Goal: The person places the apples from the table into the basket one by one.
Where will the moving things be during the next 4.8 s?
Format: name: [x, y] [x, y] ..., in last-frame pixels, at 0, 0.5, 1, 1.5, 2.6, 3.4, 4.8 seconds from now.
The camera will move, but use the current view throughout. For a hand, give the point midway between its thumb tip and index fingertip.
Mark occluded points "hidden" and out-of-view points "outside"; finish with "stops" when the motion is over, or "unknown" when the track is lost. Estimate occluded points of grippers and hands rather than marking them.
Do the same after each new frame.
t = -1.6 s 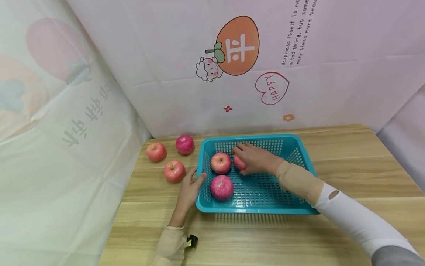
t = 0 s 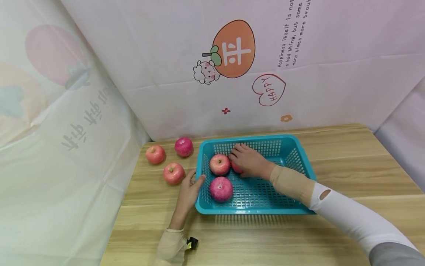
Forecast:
right hand: [239, 167] [238, 168] [240, 165] [252, 160] [283, 149] [302, 151] [304, 152]

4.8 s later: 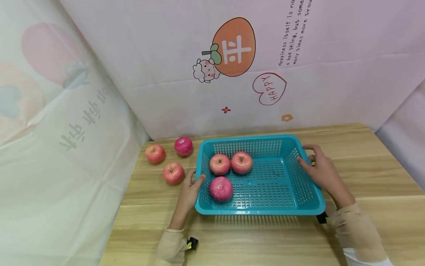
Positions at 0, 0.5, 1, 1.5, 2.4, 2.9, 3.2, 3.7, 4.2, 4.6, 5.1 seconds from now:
left hand: [207, 171] [207, 171] [201, 169] [192, 170] [180, 158] [183, 160] [184, 162] [188, 169] stops

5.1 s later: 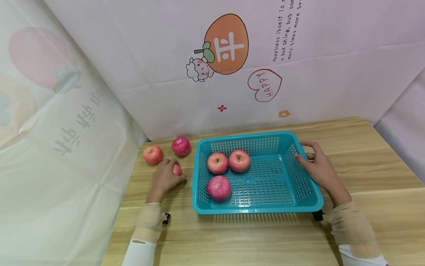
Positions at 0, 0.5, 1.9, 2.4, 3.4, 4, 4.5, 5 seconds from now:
red apple: [173, 171] [172, 169] [181, 158] [193, 152] [219, 144] [233, 145] [242, 147] [250, 148]
left hand: [186, 171] [184, 170] [193, 158] [206, 152] [232, 146] [247, 148] [256, 150] [264, 151]

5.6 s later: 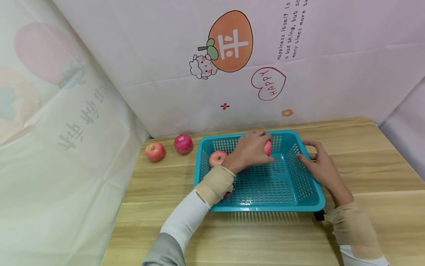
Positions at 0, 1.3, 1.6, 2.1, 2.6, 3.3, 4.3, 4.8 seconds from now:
red apple: [264, 149] [274, 154] [275, 156] stops
left hand: [277, 152] [288, 158] [289, 158] [291, 161] [292, 162] [292, 161] [293, 161] [290, 155]

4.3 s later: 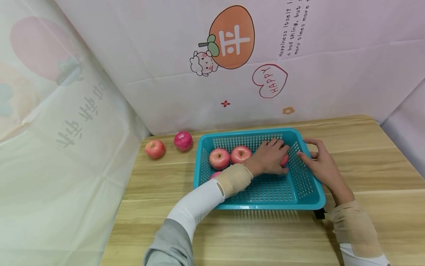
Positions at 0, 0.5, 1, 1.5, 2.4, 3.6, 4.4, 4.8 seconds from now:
left hand: [294, 159] [291, 153] [285, 150] [276, 149] [258, 143] [228, 131] [212, 127] [204, 126]

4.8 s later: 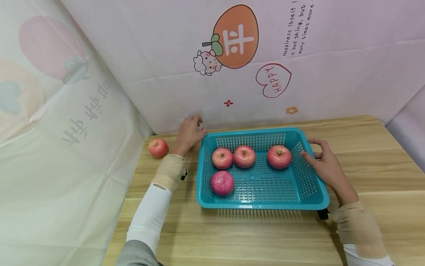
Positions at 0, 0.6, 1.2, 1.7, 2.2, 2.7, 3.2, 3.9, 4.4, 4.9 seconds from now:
left hand: [207, 126] [203, 128] [199, 129] [198, 131] [197, 132] [197, 137] stops

